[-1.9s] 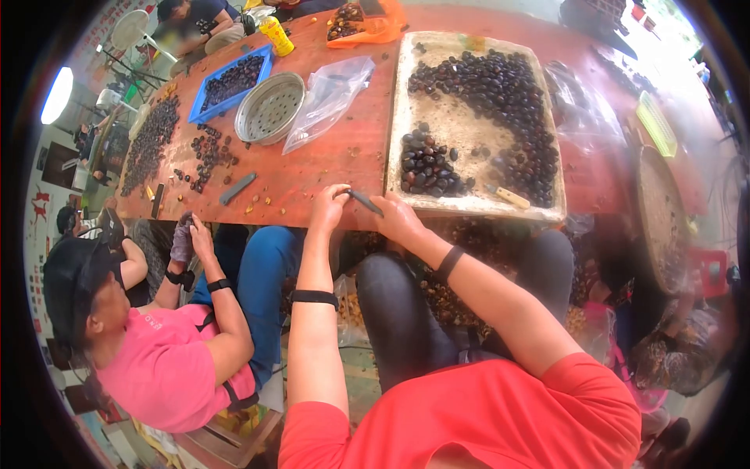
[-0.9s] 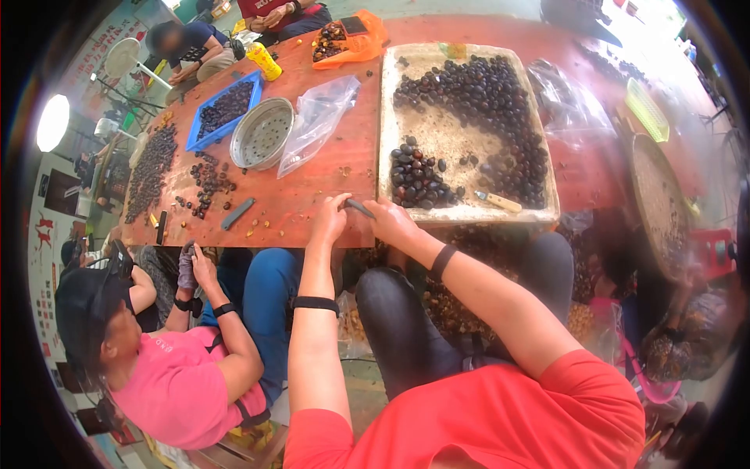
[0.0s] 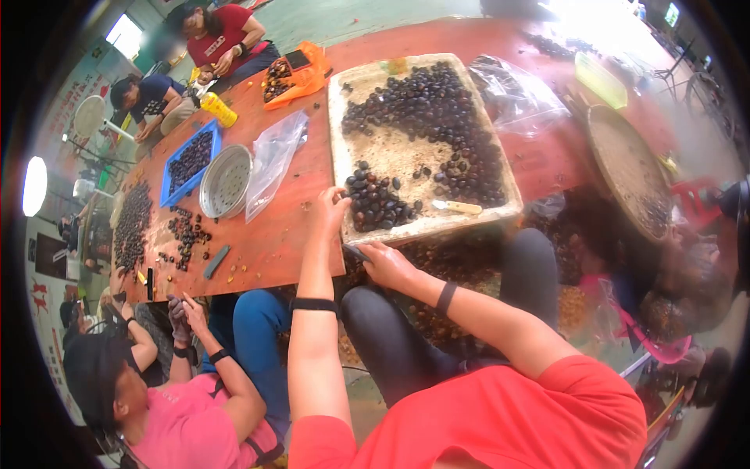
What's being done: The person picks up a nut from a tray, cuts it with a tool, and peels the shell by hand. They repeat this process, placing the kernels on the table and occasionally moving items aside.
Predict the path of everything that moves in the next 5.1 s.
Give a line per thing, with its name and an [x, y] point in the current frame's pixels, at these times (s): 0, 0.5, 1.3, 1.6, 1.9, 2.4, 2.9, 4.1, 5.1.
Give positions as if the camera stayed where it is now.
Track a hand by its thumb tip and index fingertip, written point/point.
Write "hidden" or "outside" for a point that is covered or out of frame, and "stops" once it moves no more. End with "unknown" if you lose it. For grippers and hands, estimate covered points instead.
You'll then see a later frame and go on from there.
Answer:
dark grey cutting tool: [355, 251] [375, 245] [314, 250] [310, 250] [321, 257] [309, 248] [315, 251] [349, 257] [310, 251]
dark brown nut: hidden [324, 219] [300, 248] [297, 249] [300, 248] [299, 245] [300, 244] [303, 251] [296, 251]
left hand: [348, 201]/[342, 190] [321, 210]/[321, 196] [299, 253]/[297, 242] [300, 254]/[298, 242] [299, 252]/[298, 239] [298, 250]/[304, 235] [301, 250]/[300, 236] [305, 252]/[302, 240] [297, 255]/[296, 245]
right hand: [368, 260]/[360, 245] [386, 256]/[377, 240] [319, 260]/[319, 250] [321, 257]/[316, 248] [332, 264]/[326, 256] [320, 254]/[308, 242] [332, 260]/[325, 249] [359, 264]/[350, 251] [322, 257]/[315, 247]

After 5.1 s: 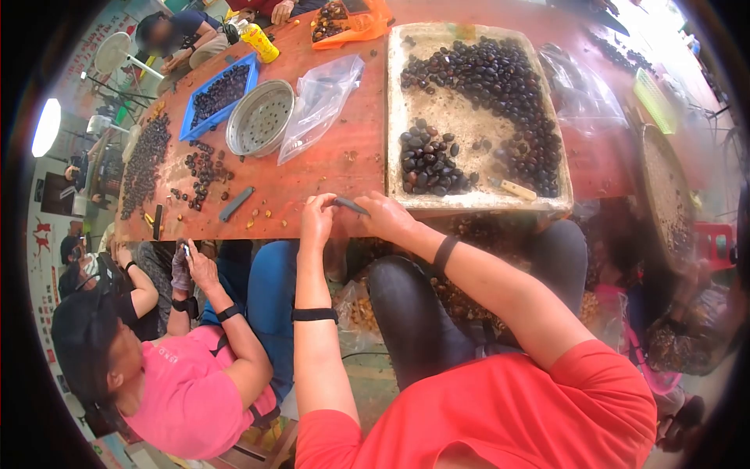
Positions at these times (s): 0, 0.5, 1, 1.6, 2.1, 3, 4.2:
dark grey cutting tool: [352, 205] [354, 208] [352, 210] [435, 238] [495, 244] hidden hidden
dark brown nut: [332, 203] [337, 206] [335, 207] [416, 161] hidden hidden hidden
left hand: [333, 208]/[333, 196] [339, 211]/[333, 203] [339, 215]/[338, 201] [415, 170]/[415, 156] [471, 164]/[477, 154] [530, 142]/[521, 131] [511, 121]/[518, 119]
right hand: [364, 215]/[357, 202] [360, 218]/[362, 209] [357, 218]/[361, 212] [442, 251]/[436, 234] [505, 258]/[498, 242] [532, 258]/[527, 244] [523, 266]/[518, 245]

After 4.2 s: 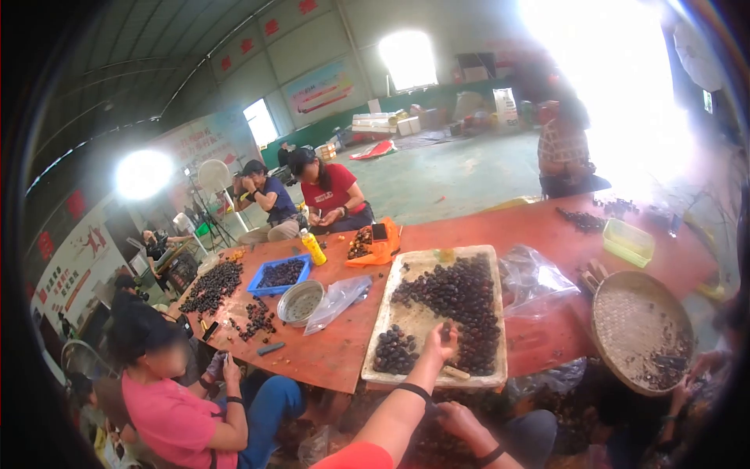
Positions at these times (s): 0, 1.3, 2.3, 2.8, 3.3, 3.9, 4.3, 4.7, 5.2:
dark grey cutting tool: hidden [340, 367] [339, 369] [338, 369] [340, 372] [340, 370] [346, 377] [376, 393] [379, 393]
dark brown nut: [446, 328] [335, 366] [332, 367] [331, 367] [332, 367] [333, 366] [334, 366] [376, 354] hidden
dark brown nut: [445, 338] hidden hidden hidden hidden hidden hidden hidden [345, 357]
left hand: [444, 321]/[448, 319] [335, 368]/[340, 363] [333, 372]/[334, 363] [332, 369]/[333, 363] [331, 369]/[332, 364] [333, 369]/[337, 362] [333, 368]/[335, 362] [372, 357]/[375, 349] [342, 349]/[346, 348]
right hand: [438, 419]/[438, 406] [344, 373]/[343, 366] [343, 375]/[342, 368] [336, 377]/[343, 372] [342, 379]/[344, 375] [344, 377]/[345, 374] [352, 383]/[352, 380] [378, 401]/[378, 392] [381, 401]/[381, 392]

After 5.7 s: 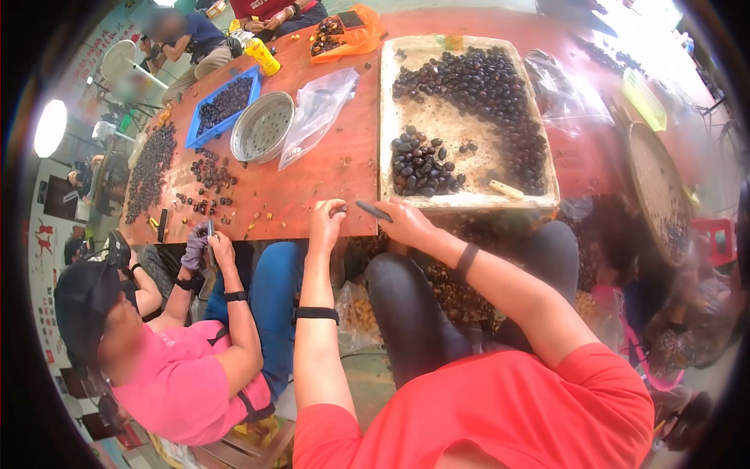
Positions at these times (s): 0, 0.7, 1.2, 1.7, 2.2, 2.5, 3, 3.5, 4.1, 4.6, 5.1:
dark grey cutting tool: [374, 211] [364, 211] [355, 203] [356, 201] [351, 204] [360, 212] [350, 205] [354, 205] [361, 206] [358, 205] [355, 208]
right hand: [383, 221]/[373, 205] [371, 221]/[369, 210] [364, 214]/[357, 200] [364, 209]/[357, 199] [362, 212]/[356, 204] [367, 222]/[369, 217] [358, 213]/[354, 205] [356, 220]/[360, 207] [375, 216]/[369, 205] [361, 212]/[361, 206] [367, 219]/[359, 206]

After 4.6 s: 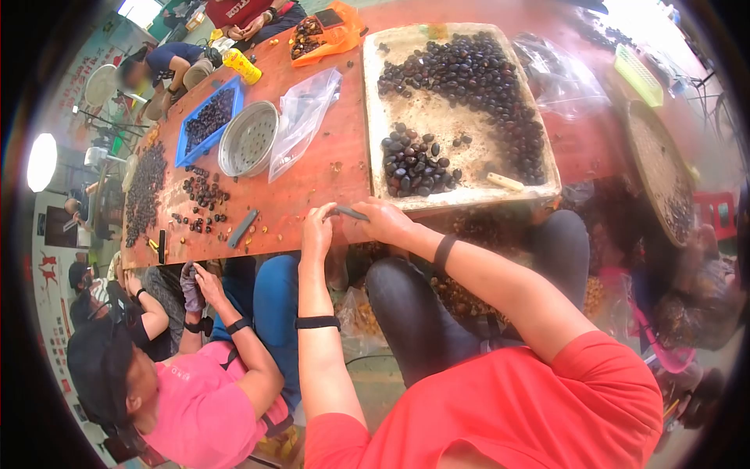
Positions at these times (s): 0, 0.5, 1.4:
dark grey cutting tool: [352, 213] [349, 216] [445, 243]
dark brown nut: [332, 212] [330, 212] [431, 166]
left hand: [333, 219]/[333, 203] [331, 218]/[332, 204] [432, 175]/[434, 159]
right hand: [355, 221]/[355, 214] [362, 227]/[353, 214] [454, 254]/[446, 238]

